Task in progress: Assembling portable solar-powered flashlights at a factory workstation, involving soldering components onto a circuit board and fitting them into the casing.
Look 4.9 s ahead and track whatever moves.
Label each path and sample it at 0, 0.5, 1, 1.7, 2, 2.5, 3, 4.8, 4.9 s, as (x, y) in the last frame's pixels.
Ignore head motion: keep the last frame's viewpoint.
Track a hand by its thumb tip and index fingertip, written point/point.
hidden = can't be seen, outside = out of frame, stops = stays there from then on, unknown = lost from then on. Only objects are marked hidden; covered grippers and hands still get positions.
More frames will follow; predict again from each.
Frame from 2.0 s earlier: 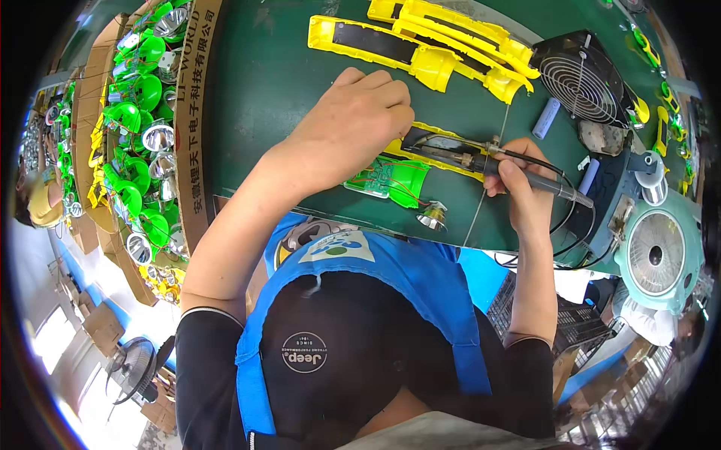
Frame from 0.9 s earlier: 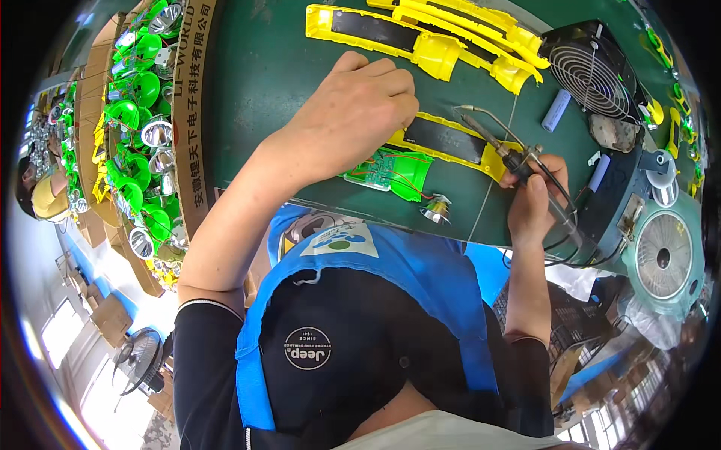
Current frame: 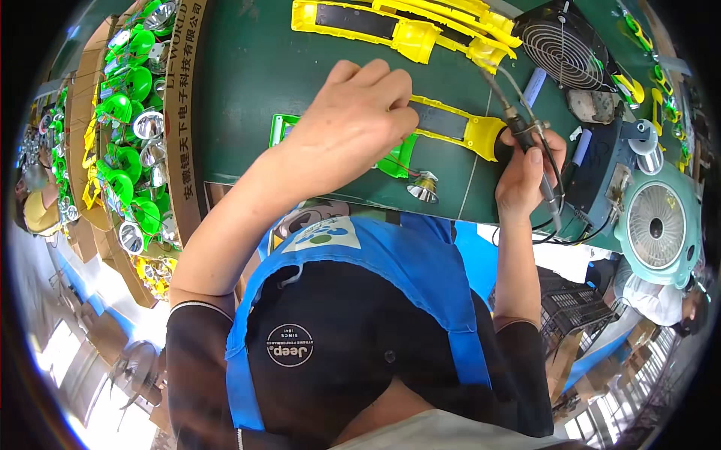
soldering iron with solder feeder: (523, 135) (513, 129) (515, 151) (532, 166) (497, 145) (505, 155) (516, 163) (521, 174) (533, 142)
yellow solar-panel cover: (439, 121) (410, 123) (407, 126) (405, 125) (409, 125) (412, 121) (412, 121) (412, 121) (408, 117)
left hand: (390, 136)/(395, 130) (421, 137)/(426, 132) (420, 129)/(418, 129) (417, 132)/(418, 130) (417, 131)/(419, 129) (378, 121)/(359, 113) (310, 178)/(311, 168) (384, 157)/(390, 146) (372, 115)/(382, 93)
right hand: (533, 150)/(535, 133) (534, 147)/(527, 127) (518, 141)/(515, 137) (539, 164)/(536, 153) (490, 171)/(510, 151) (503, 182)/(521, 159) (527, 185)/(529, 157) (535, 188)/(530, 161) (529, 168)/(539, 136)

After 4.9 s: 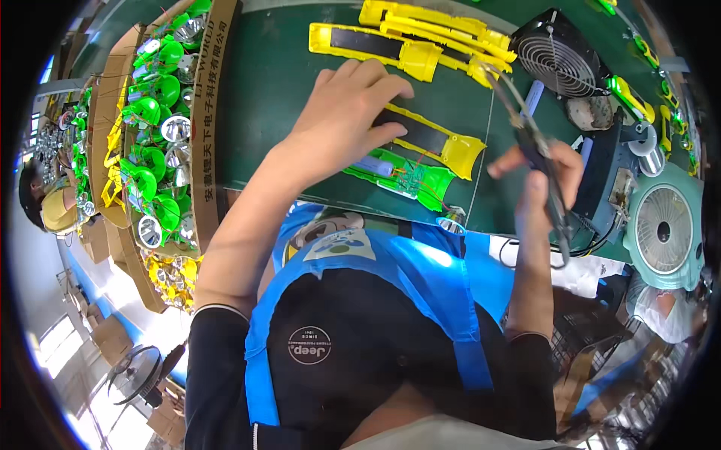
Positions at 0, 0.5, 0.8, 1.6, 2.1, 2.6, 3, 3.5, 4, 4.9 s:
soldering iron with solder feeder: (532, 148) (440, 81) (499, 136) (497, 140) (485, 109) (562, 180) (510, 207) (487, 209) (480, 209) (522, 163)
yellow solar-panel cover: (417, 133) (370, 166) (284, 3) outside stops
green flashlight body with circuit board: (392, 173) (382, 192) outside (520, 5) stops
yellow solar-panel cover: (372, 47) (374, 48) (425, 99) (415, 99) stops
green flashlight body with circuit board: hidden hidden hidden (139, 179) (129, 177) (390, 163) (402, 157) (394, 152) stops
left hand: (384, 131)/(392, 110) (336, 197)/(332, 176) (303, 49)/(264, 30) (106, 196)/(102, 182) (124, 185)/(115, 165) (361, 164)/(369, 136) (396, 164)/(400, 153) stops
right hand: (529, 172)/(538, 143) (432, 93)/(434, 74) (480, 146)/(497, 129) (487, 156)/(501, 128) (477, 123)/(493, 98) (573, 200)/(573, 180) (531, 214)/(523, 197) (493, 208)/(497, 202) (482, 211)/(492, 206) (524, 179)/(537, 161)

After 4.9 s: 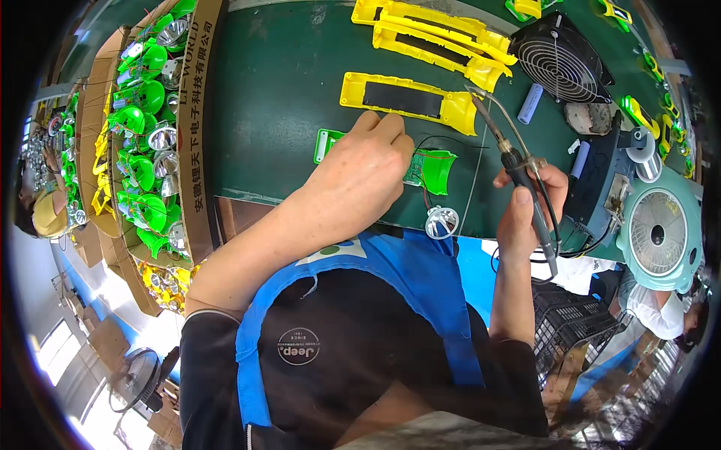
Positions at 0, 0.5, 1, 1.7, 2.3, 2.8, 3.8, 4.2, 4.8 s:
soldering iron with solder feeder: (517, 171) (523, 163) (473, 208) (450, 217) (498, 198) (518, 189) (489, 151) (476, 151) (484, 156)
yellow solar-panel cover: (408, 100) (408, 100) (408, 100) (408, 100) (408, 100) (408, 100) (416, 135) (409, 135) (419, 138)
green flashlight body with circuit board: (386, 159) (358, 174) (354, 169) (353, 167) (355, 170) (365, 168) (338, 167) stops
left hand: (389, 167)/(393, 162) (377, 137)/(383, 126) (357, 179)/(358, 176) (355, 178)/(357, 173) (353, 179)/(356, 173) (359, 179)/(364, 166) (368, 115)/(368, 112) stops
right hand: (519, 188)/(533, 169) (530, 188)/(542, 162) (483, 212)/(486, 199) (454, 217)/(466, 207) (506, 214)/(513, 193) (527, 208)/(533, 185) (497, 152)/(498, 144) (472, 141)/(472, 139) (492, 154)/(491, 146)

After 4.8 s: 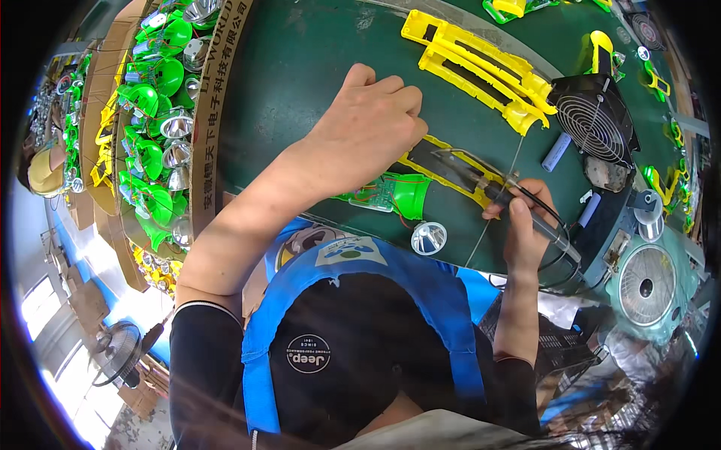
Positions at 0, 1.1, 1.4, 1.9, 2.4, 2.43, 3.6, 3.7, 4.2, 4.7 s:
soldering iron with solder feeder: (505, 197) (513, 203) (516, 200) (501, 185) (524, 209) (523, 209) (500, 209) (503, 209) (525, 198) (504, 230)
yellow solar-panel cover: (445, 168) (445, 166) (449, 167) (431, 169) (431, 168) (430, 168) (429, 168) (428, 169) (436, 171) (436, 171)
left hand: (403, 139)/(400, 140) (404, 141)/(401, 142) (400, 186)/(408, 174) (438, 188)/(444, 182) (436, 177)/(434, 176) (437, 176)/(433, 175) (441, 176)/(436, 177) (441, 179)/(437, 178) (332, 216)/(336, 195) (392, 208)/(394, 209)
right hand: (514, 199)/(513, 187) (520, 211)/(520, 197) (526, 215)/(530, 197) (519, 204)/(517, 184) (529, 203)/(526, 197) (526, 203)/(524, 197) (488, 226)/(508, 208) (494, 231)/(512, 210) (533, 220)/(539, 198) (518, 231)/(512, 216)

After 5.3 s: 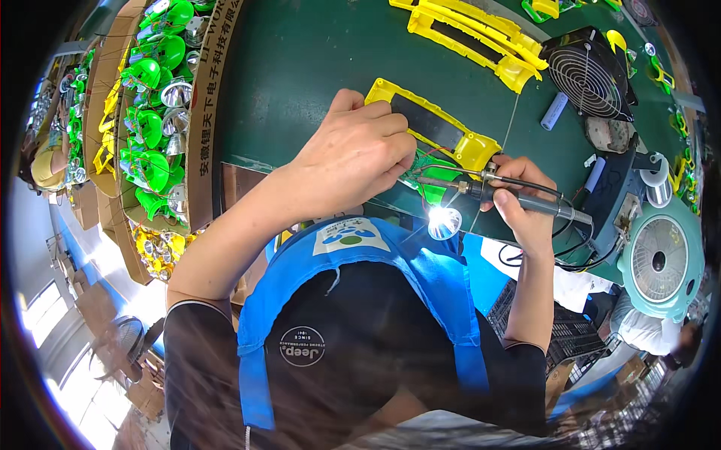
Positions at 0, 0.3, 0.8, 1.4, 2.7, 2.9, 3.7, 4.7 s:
soldering iron with solder feeder: (496, 196) (508, 195) (561, 169) (506, 194) (534, 204) (538, 205) (570, 114) (566, 154)
yellow solar-panel cover: (430, 124) (430, 124) (430, 124) (430, 124) (430, 124) (430, 124) (413, 162) outside
green flashlight body with circuit board: (394, 157) (394, 157) (394, 157) (394, 157) (394, 157) (394, 157) (400, 184) outside
yellow solar-panel cover: (484, 30) (484, 30) (484, 30) (484, 30) (484, 30) (484, 30) (484, 30) (468, 19)
left hand: (393, 164)/(394, 161) (392, 162)/(394, 160) (404, 136)/(407, 128) (393, 164)/(392, 165) (394, 159)/(390, 162) (394, 166)/(391, 166) (352, 180)/(378, 156) (427, 43)/(437, 27)
right hand: (493, 191)/(497, 180) (511, 194)/(511, 181) (576, 197)/(570, 166) (508, 186)/(506, 178) (553, 209)/(541, 194) (556, 219)/(547, 194) (561, 120)/(578, 108) (559, 174)/(574, 155)

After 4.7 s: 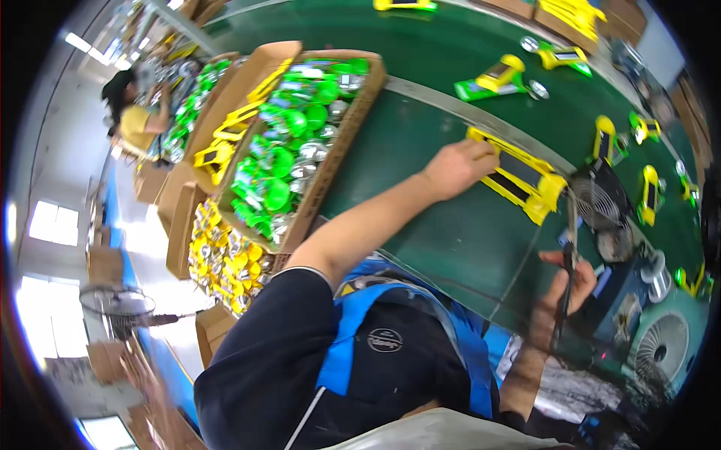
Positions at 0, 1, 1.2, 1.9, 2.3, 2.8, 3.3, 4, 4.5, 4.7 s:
soldering iron with solder feeder: (569, 259) (507, 232) (550, 284) (525, 299) (520, 298) (511, 298) (528, 296) (548, 279) (523, 243) (529, 253)
yellow solar-panel cover: (516, 157) (497, 213) (497, 213) (497, 213) (497, 213) (497, 213) (497, 213) (497, 213) (495, 213) (495, 228)
green flashlight body with circuit board: hidden hidden (322, 175) (468, 243) (468, 242) (466, 243) (464, 243) (448, 244) stops
left hand: (487, 173)/(495, 162) (221, 182)/(231, 156) (294, 186)/(318, 161) (474, 230)/(481, 222) (469, 253)/(472, 247) (466, 248)/(469, 244) (467, 247)/(469, 244) (453, 244)/(460, 236) (480, 234)/(487, 228) (460, 211)/(460, 209)
right hand: (561, 272)/(577, 260) (495, 243)/(510, 234) (539, 278)/(551, 268) (533, 301)/(535, 294) (527, 300)/(530, 297) (517, 298)/(524, 297) (532, 300)/(538, 295) (547, 290)/(559, 277) (511, 239)/(524, 230) (523, 260)/(536, 252)

